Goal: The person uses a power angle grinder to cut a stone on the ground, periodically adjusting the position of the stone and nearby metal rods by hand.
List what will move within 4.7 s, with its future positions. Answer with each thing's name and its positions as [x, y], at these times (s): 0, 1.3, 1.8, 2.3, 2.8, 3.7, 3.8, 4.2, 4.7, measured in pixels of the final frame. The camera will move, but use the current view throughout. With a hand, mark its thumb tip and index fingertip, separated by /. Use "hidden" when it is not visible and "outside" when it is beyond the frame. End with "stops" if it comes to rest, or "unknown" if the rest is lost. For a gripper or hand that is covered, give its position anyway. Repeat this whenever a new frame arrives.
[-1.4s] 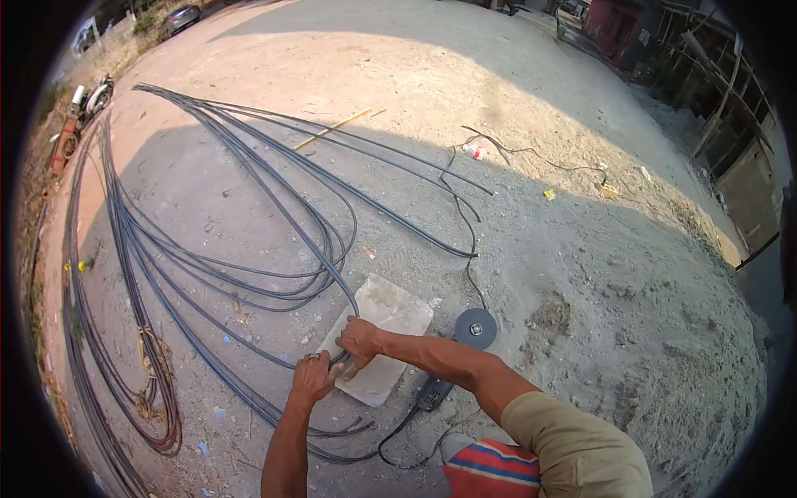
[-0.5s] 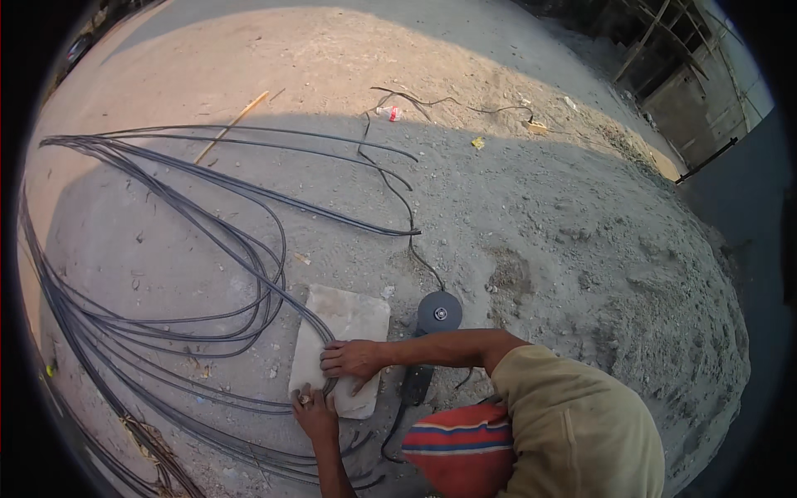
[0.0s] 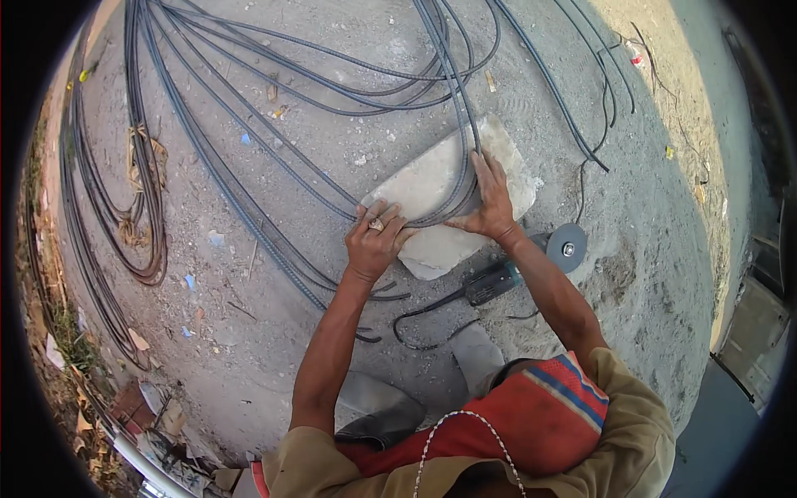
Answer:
long U-bent steel rod: [445, 215] [435, 214] [428, 212] [424, 214] [412, 213] [415, 209] [413, 214] [440, 266] [440, 266]
long U-bent steel rod: [441, 212] [432, 210] [427, 209] [422, 212] [412, 208] [415, 205] [413, 209] [437, 261] [437, 261]
left hand: [414, 229]/[401, 219] [415, 225]/[400, 212] [406, 224]/[391, 212] [402, 226]/[389, 215] [398, 215]/[388, 205] [397, 204]/[388, 191] [395, 201]/[388, 181] [345, 252]/[332, 219] outside/[362, 491]
right hand: [445, 222]/[475, 152] [468, 195]/[470, 182] [443, 210]/[462, 180] [452, 217]/[457, 187] [525, 360]/[538, 341] outside [396, 483]/[397, 458] [423, 424]/[433, 387] [371, 425]/[366, 393]

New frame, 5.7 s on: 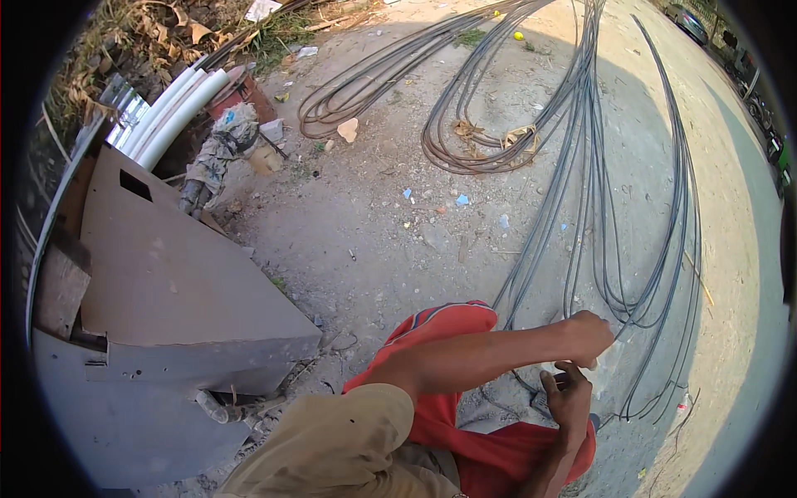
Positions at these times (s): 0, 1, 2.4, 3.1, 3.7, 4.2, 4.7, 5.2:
left hand: [585, 370]/[590, 352] [626, 272]/[578, 211] [600, 225]/[541, 189] [606, 235]/[552, 195] [624, 250]/[571, 207] [635, 268]/[592, 217] [635, 325]/[634, 310] [578, 376]/[603, 344]
right hand: [548, 374]/[558, 367] [541, 360]/[553, 350] [540, 359]/[554, 351] [541, 357]/[552, 349] [551, 371]/[565, 364] [551, 376]/[566, 371] [563, 377]/[579, 368] [559, 452]/[555, 456]

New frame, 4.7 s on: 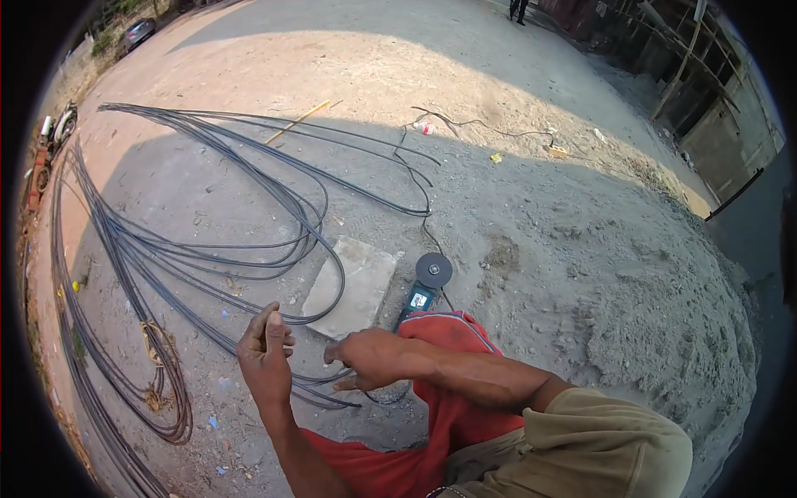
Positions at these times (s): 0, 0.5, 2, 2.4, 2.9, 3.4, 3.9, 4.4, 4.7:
teal and black angle grinder: [422, 295] [422, 295] [459, 256] [489, 255] [490, 237] [447, 250] [440, 259] [426, 267] [405, 272]
left hand: [261, 318]/[253, 302] [327, 385]/[292, 347] [463, 322]/[427, 269] [475, 309]/[442, 263] [464, 313]/[435, 270] [467, 324]/[464, 319] [437, 316]/[440, 312] [444, 330]/[444, 332] [325, 354]/[321, 354]
right hand: [337, 385]/[331, 355] [460, 290]/[466, 289] [452, 281]/[436, 267] [474, 272]/[459, 248] [497, 244]/[475, 206] [435, 258]/[438, 255] [434, 259]/[431, 259] [416, 270]/[419, 266] [409, 289]/[412, 282]

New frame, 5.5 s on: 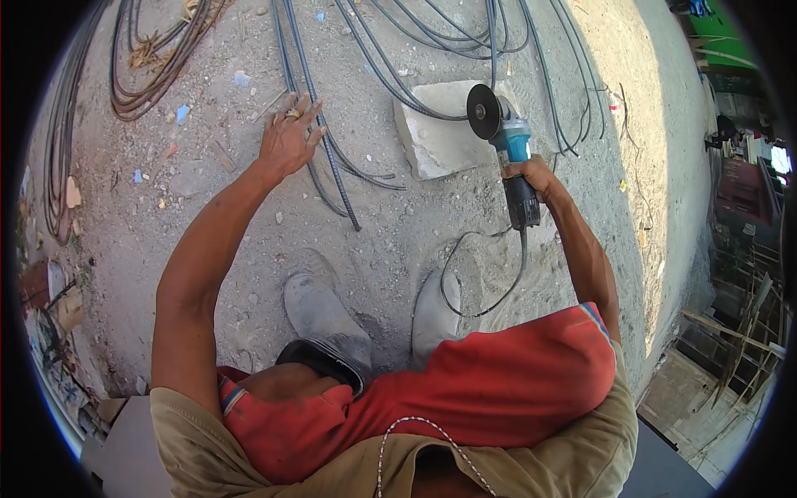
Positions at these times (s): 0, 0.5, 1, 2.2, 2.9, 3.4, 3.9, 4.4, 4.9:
teal and black angle grinder: [514, 158] [512, 150] [512, 154] [507, 181] [496, 158] [496, 161] [529, 220] [547, 236] [566, 242]
long U-bent steel rod: [460, 118] [460, 118] [460, 118] [567, 69] [560, 75] [550, 78] [472, 106] [438, 117] [506, 183]
left hand: [320, 129]/[318, 100] [315, 128]/[314, 104] [308, 129]/[308, 106] [482, 21]/[479, 3] [473, 27]/[469, 9] [462, 34]/[458, 15] [403, 83]/[401, 71] [391, 108]/[380, 93] [446, 165]/[441, 152]
right hand: [505, 173]/[507, 171] [502, 167]/[506, 166] [503, 171]/[506, 171] [500, 200]/[504, 197] [485, 172]/[490, 173] [486, 176]/[492, 176] [512, 233]/[516, 231] [534, 247]/[537, 244] [553, 248]/[553, 242]

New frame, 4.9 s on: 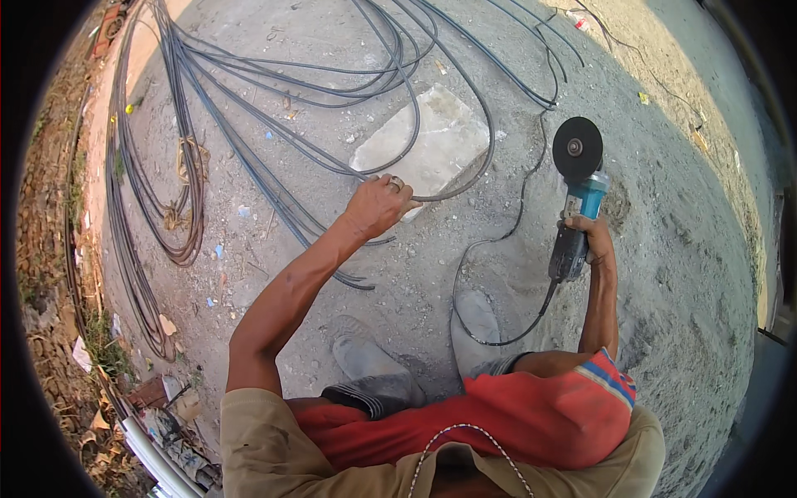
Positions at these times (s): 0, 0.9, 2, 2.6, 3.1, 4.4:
teal and black angle grinder: [579, 207] [608, 219] [596, 228] [531, 187] [510, 193] [506, 191]
long U-bent steel rod: [453, 193] [429, 191] [427, 184] stops
long U-bent steel rod: [385, 167] [385, 167] [404, 149] [390, 159] stops
left hand: [405, 204]/[394, 196] [409, 210]/[389, 199] [406, 161]/[401, 154] [368, 204]/[360, 199] [300, 273]/[295, 263] [235, 258]/[230, 259]
right hand: [566, 221]/[567, 213] [595, 235]/[593, 220] [584, 243]/[586, 226] [525, 213]/[531, 202] [506, 218]/[512, 208] [503, 212]/[510, 204]

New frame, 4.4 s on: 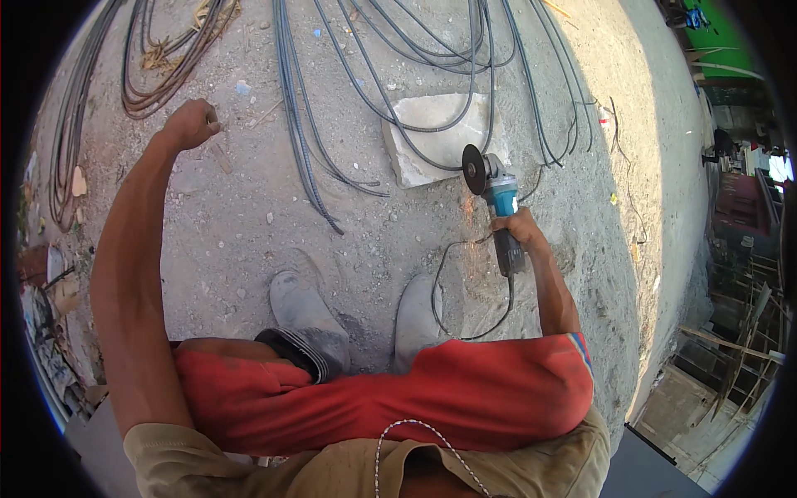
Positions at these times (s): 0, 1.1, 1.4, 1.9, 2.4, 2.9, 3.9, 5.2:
left hand: [217, 128]/[208, 126] [222, 138]/[215, 132] [222, 139]/[215, 131] [227, 139]/[220, 129] [219, 145]/[213, 137] [213, 147]/[211, 138] [211, 149]/[210, 141] [206, 152]/[206, 145]

